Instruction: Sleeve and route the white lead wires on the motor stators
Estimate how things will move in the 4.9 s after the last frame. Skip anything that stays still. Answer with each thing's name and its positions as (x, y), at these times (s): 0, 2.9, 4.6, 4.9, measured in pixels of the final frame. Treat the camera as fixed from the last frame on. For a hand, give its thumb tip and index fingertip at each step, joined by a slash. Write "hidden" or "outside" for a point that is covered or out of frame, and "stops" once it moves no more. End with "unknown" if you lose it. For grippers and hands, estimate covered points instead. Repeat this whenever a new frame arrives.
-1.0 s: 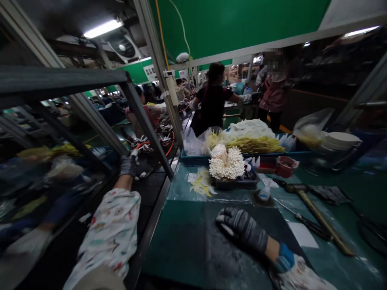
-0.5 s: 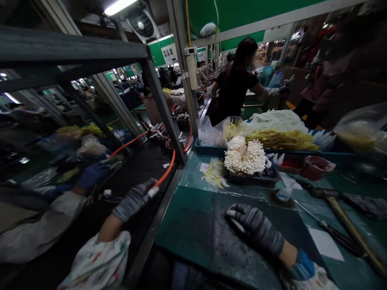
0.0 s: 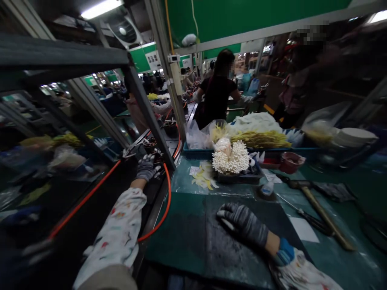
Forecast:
motor stator with white leads and orange cable: (151, 164) (202, 226) (202, 233) (201, 236)
motor stator with white leads and orange cable: hidden (99, 219) (74, 268) (74, 268)
left hand: (163, 165)/(159, 159) (139, 204)/(136, 210) (181, 243)/(189, 251) (216, 225)/(210, 206)
right hand: (220, 218)/(217, 217) (266, 231)/(258, 221) (219, 236)/(214, 239) (241, 244)/(228, 243)

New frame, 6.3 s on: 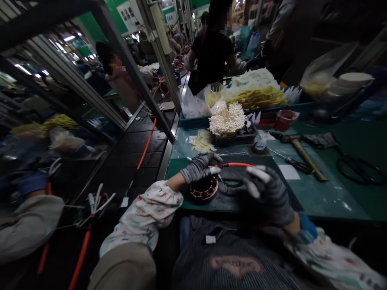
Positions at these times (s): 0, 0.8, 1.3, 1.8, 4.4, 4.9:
left hand: (217, 170)/(219, 163) (230, 192)/(232, 176) (226, 182)/(227, 176) (207, 203)/(212, 185) (205, 197)/(208, 193) (202, 205)/(205, 202)
right hand: (245, 178)/(243, 168) (239, 192)/(233, 183) (234, 180)/(236, 176) (218, 177)/(216, 175) (229, 159)/(225, 169) (200, 189)/(195, 185)

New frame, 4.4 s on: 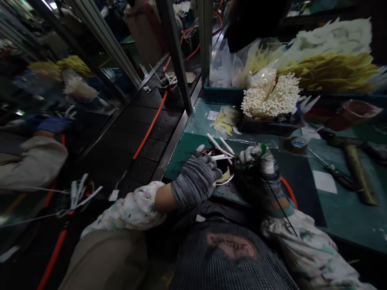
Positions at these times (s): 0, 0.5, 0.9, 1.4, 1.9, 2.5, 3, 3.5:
motor stator with white leads and orange cable: (218, 167) (212, 164) (212, 162) (216, 181) (218, 183) (229, 182) stops
left hand: (215, 181)/(219, 178) (211, 189)/(214, 187) (217, 167)/(219, 146) (210, 207)/(219, 164) (210, 199)/(215, 164) (221, 199)/(233, 171) (221, 204)/(234, 171) (221, 203)/(236, 174)
right hand: (262, 148)/(250, 159) (211, 173)/(206, 166) (208, 174)/(205, 170) (216, 197)/(205, 193) (214, 201)/(203, 192) (228, 187)/(236, 160) (228, 194)/(238, 162) (229, 191)/(239, 161)

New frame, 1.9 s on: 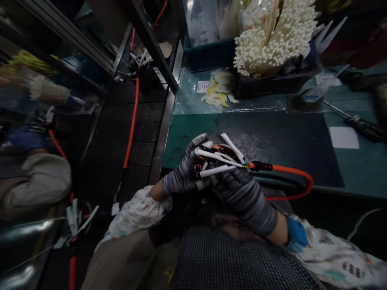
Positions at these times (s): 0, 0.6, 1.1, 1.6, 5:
motor stator with white leads and orange cable: (218, 164) (228, 162) (229, 161) (229, 160) (232, 156)
left hand: (211, 182)/(210, 145) (222, 181)/(230, 149) (224, 185)/(232, 150) (223, 185)/(235, 152) (235, 180)/(219, 143)
right hand: (217, 182)/(204, 175) (229, 166)/(234, 136) (229, 174)/(237, 136) (230, 171)/(239, 136) unknown

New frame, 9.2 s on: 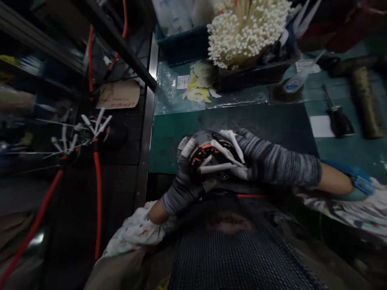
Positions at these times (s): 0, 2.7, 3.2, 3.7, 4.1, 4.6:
motor stator with white leads and orange cable: (213, 159) (207, 140) (208, 140) (203, 143) stops
thin white cable tie: hidden hidden (222, 169) (219, 160) (213, 164) (216, 159)

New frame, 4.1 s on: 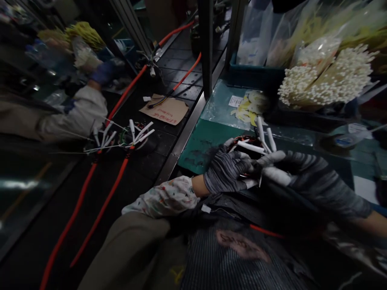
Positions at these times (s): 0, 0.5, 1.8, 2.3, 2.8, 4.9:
thin white cable tie: (260, 180) (260, 176) (271, 170) (276, 163) (274, 149) (278, 148)
left hand: (259, 180)/(252, 169) (256, 179)/(248, 174) (239, 166)/(250, 166) (228, 176)/(234, 165) (252, 179)/(243, 169) (244, 179)/(241, 169)
right hand: (261, 166)/(260, 165) (264, 163)/(259, 162) (255, 155)/(249, 144) (274, 162)/(266, 143) (285, 129)/(276, 124) unknown

